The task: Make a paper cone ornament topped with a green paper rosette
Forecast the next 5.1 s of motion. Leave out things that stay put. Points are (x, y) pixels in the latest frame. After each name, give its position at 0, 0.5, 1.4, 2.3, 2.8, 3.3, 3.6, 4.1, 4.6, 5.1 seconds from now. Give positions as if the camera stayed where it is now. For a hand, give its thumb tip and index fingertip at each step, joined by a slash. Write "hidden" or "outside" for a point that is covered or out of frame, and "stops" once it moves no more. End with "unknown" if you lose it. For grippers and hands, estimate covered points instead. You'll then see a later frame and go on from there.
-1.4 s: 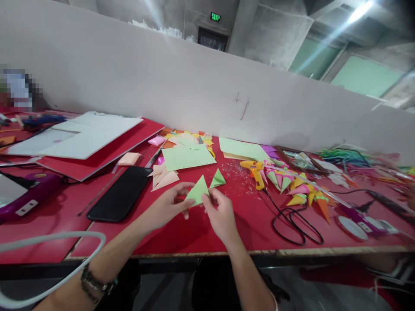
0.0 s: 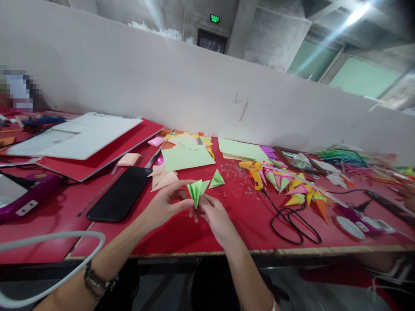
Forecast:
folded green paper piece: (197, 191) (192, 191) (189, 203) (187, 206) (185, 208) (189, 201) (186, 200) (179, 195) (183, 189) (188, 191)
folded green paper piece: (217, 179) (217, 179) (215, 179) (192, 194) (192, 190) (211, 180) (212, 187) (195, 190) (194, 187) (195, 186)
left hand: (194, 199)/(197, 185) (190, 194)/(196, 187) (184, 200)/(188, 198) (192, 193)/(185, 207) (192, 194)/(180, 207) (195, 206)/(187, 182) (191, 201)/(192, 192) (186, 184)/(188, 178) (192, 189)/(191, 180) (194, 194)/(195, 185)
right hand: (198, 195)/(188, 203) (195, 197)/(187, 202) (218, 188)/(211, 184) (197, 199)/(191, 194) (193, 200)/(189, 207) (215, 189)/(212, 200) (213, 200)/(215, 210) (195, 202)/(200, 203) (192, 200)/(193, 200) (195, 199)/(199, 198)

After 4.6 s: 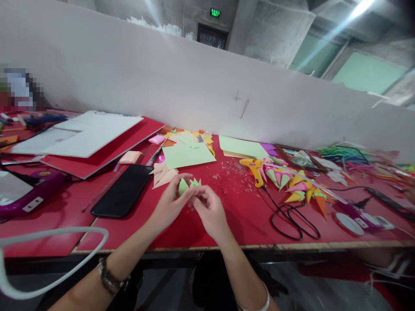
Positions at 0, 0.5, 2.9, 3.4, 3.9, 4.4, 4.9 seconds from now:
folded green paper piece: (184, 186) (189, 188) hidden hidden hidden (187, 176) (186, 176)
folded green paper piece: (195, 184) (197, 183) hidden hidden hidden (197, 193) (197, 193)
thin wooden stick: hidden hidden hidden (160, 144) (176, 151) (209, 165) (215, 178)
right hand: (193, 197)/(194, 196) (195, 195)/(200, 195) (147, 162)/(146, 161) (146, 162)/(147, 157) (151, 150)/(148, 150) (245, 153)/(246, 141) (247, 172)/(247, 170)

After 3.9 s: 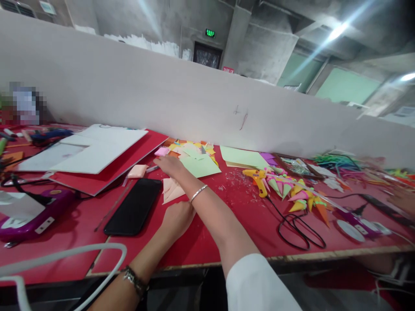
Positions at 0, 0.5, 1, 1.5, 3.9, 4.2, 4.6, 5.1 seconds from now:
folded green paper piece: hidden (199, 190) (200, 190) (203, 198) hidden (202, 206) (204, 202) (207, 205)
thin wooden stick: (186, 165) (223, 180) (226, 191) (228, 200) hidden (215, 211) (227, 204) (229, 207)
left hand: (196, 205)/(195, 212) (197, 196)/(196, 212) (198, 197)/(202, 210) (203, 207)/(195, 220) unknown
right hand: (160, 164)/(156, 163) (257, 169)/(256, 158) (256, 185)/(255, 182) (250, 188)/(248, 187) (214, 204)/(211, 204) (218, 200)/(214, 200) (207, 211)/(208, 210) (208, 211)/(212, 216)

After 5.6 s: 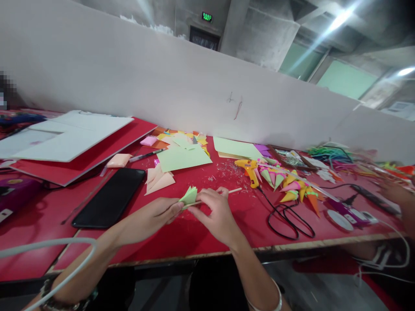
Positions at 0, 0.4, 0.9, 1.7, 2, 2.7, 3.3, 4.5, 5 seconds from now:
folded green paper piece: (189, 196) (190, 197) (194, 200) (195, 204) (196, 210) (191, 208) (193, 210) (187, 209) (190, 209)
thin wooden stick: (213, 197) (217, 197) (211, 199) (210, 204) (210, 211) (209, 213) (208, 214) (207, 215) (200, 212)
left hand: (184, 205)/(176, 220) (186, 202)/(176, 220) (188, 212)/(180, 213) (185, 212)/(179, 220) (185, 215)/(180, 224) (185, 198)/(171, 220) (185, 203)/(171, 216) (184, 197)/(169, 220) (185, 205)/(171, 218)
right hand: (189, 206)/(193, 208) (188, 205)/(196, 211) (191, 204)/(190, 208) (191, 209)/(186, 209) (191, 215)/(186, 216) (190, 210)/(183, 208) (189, 211)/(181, 208) (187, 211)/(185, 208) (189, 211)/(184, 215)

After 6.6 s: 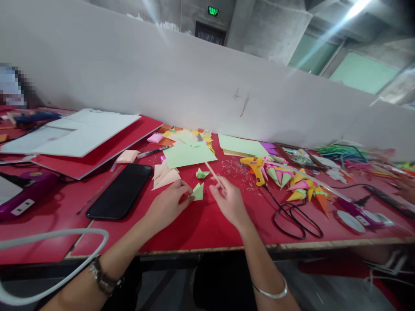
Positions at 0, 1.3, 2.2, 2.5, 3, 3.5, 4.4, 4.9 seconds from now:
folded green paper piece: (197, 193) (200, 190) (199, 186) (198, 183) (198, 184) (200, 187) (197, 195) (194, 195)
thin wooden stick: (216, 176) (198, 194) (196, 190) (196, 189) (196, 192) (196, 194) (201, 200) (210, 202)
left hand: (192, 195)/(192, 199) (195, 191)/(194, 203) (191, 186)/(190, 200) (190, 184)/(192, 196) (191, 185)/(192, 196) (191, 185)/(187, 199) (187, 184)/(183, 211) (187, 186)/(181, 214)
right hand: (213, 186)/(211, 180) (198, 195)/(195, 209) (200, 192)/(198, 202) (200, 191)/(192, 196) (197, 193)/(191, 191) (197, 192)/(191, 189) (198, 198)/(191, 205) (193, 199)/(185, 190)

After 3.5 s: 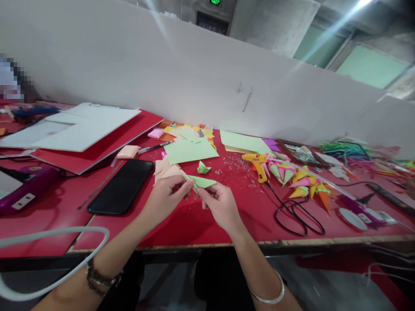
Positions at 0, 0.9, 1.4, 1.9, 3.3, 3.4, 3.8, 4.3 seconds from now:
folded green paper piece: (202, 183) (199, 192) (197, 192) (203, 189) (199, 201) (197, 198) (197, 196) (194, 194)
thin wooden stick: (198, 190) (203, 197) (212, 199) (208, 194) (206, 203) (208, 204) (209, 202) (215, 201)
left hand: (193, 181)/(188, 196) (189, 180)/(184, 207) (189, 182)/(183, 210) (191, 182)/(187, 201) (194, 192)/(179, 208) (193, 190)/(178, 208) (193, 190)/(188, 207) (193, 185)/(178, 206)
right hand: (199, 188)/(193, 185) (200, 194)/(192, 201) (195, 195)/(187, 187) (201, 191)/(200, 206) (195, 201)/(184, 202) (192, 201)/(185, 199) (196, 197)/(189, 200) (194, 197)/(192, 196)

